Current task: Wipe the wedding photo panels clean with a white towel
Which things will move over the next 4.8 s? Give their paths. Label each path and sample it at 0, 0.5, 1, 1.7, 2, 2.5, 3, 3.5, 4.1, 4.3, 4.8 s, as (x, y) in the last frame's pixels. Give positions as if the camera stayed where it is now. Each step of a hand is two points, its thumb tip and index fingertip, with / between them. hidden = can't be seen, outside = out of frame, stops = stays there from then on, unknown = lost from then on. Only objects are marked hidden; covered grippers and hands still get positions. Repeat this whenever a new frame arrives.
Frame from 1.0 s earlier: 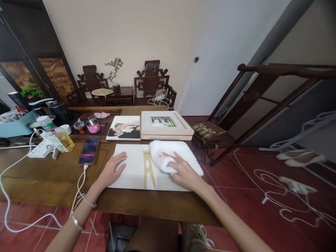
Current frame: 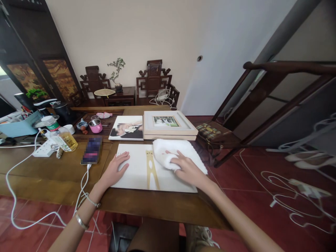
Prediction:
white towel: (177, 154) (179, 164) (181, 166) (174, 153) (190, 184) (174, 154) (189, 179) (162, 168) (156, 152) (152, 151) (151, 163)
right hand: (181, 171)/(168, 170) (189, 188)/(174, 186) (188, 189)/(174, 186) (172, 169)/(167, 170) (191, 204)/(182, 204) (168, 163)/(163, 159) (184, 191)/(175, 185) (161, 193)/(150, 190) (154, 171)/(147, 168) (144, 169)/(138, 164) (142, 183)/(136, 176)

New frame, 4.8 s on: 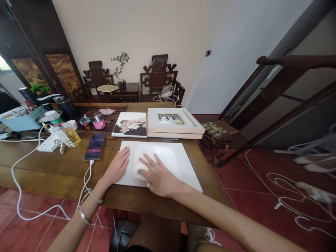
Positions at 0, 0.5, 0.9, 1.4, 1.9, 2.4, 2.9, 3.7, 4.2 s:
white towel: (155, 161) (141, 165) (155, 157) (141, 145) (182, 153) (183, 158) (193, 175) (183, 154) (190, 171)
left hand: (130, 159)/(133, 151) (121, 153)/(125, 143) (131, 161)/(134, 151) stops
right hand: (145, 181)/(139, 173) (133, 189)/(125, 183) (146, 171)/(142, 169) (129, 144)/(129, 144) (178, 166)/(173, 165) (183, 175)/(177, 174) (204, 200)/(184, 192) (186, 167)/(173, 162) (199, 190)/(179, 180)

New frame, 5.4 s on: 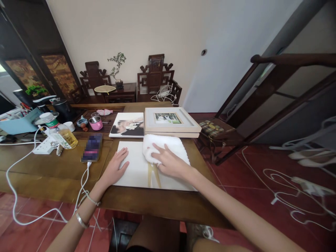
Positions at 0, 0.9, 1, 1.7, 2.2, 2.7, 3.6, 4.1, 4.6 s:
white towel: (165, 148) (156, 151) (156, 161) (148, 147) (153, 178) (143, 153) (139, 148) (157, 148) (187, 165)
left hand: (129, 162)/(131, 152) (126, 160)/(131, 151) (127, 160)/(131, 151) (127, 160)/(131, 152) (126, 160)/(131, 152) (122, 156)/(126, 146) (128, 161)/(133, 153) stops
right hand: (164, 165)/(151, 160) (150, 169)/(140, 164) (150, 182)/(140, 176) (140, 163)/(132, 158) (143, 208)/(134, 200) (132, 169)/(126, 164) (133, 152)/(128, 151) (144, 145)/(140, 145) (194, 189)/(178, 184)

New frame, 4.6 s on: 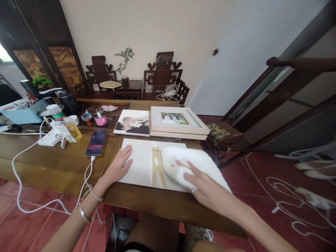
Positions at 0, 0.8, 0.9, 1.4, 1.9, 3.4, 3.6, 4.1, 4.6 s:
white towel: (192, 167) (187, 163) (193, 178) (182, 149) (197, 185) (175, 148) (176, 165) (170, 153) (172, 174)
right hand: (198, 191)/(181, 185) (195, 185)/(176, 176) (207, 203)/(182, 191) (185, 163)/(176, 158) (216, 212)/(187, 196) (172, 160)/(167, 161) (182, 186)/(170, 186) (170, 166)/(161, 167) (178, 197)/(161, 196)

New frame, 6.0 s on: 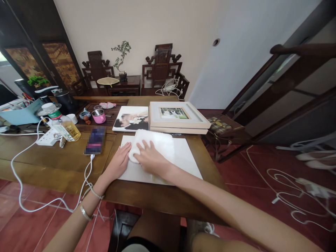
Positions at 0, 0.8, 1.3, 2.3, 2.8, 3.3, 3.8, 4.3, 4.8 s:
white towel: (152, 146) (151, 147) (155, 164) (179, 145) (196, 175) (183, 157) (179, 150) (170, 167) (162, 142)
right hand: (142, 162)/(135, 157) (139, 163)/(133, 156) (153, 184)/(146, 184) (172, 145)/(165, 145) (210, 204)/(196, 204) (189, 178)/(176, 177) (181, 163)/(174, 165) (177, 193)/(162, 193) (157, 155)/(148, 151)

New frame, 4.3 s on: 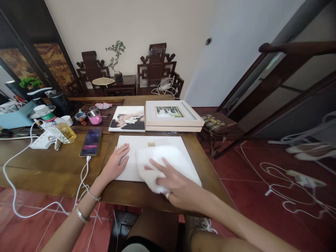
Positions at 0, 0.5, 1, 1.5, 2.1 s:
white towel: (166, 166) (157, 141) (158, 177) (142, 144) (151, 148)
left hand: (129, 157)/(133, 148) (128, 156)/(132, 148) (127, 156)/(130, 146) (122, 152)/(126, 139) (128, 154)/(132, 149)
right hand: (172, 191)/(158, 191) (153, 154)/(144, 151) (165, 203)/(151, 204) (137, 161)/(128, 157) (145, 155)/(141, 156)

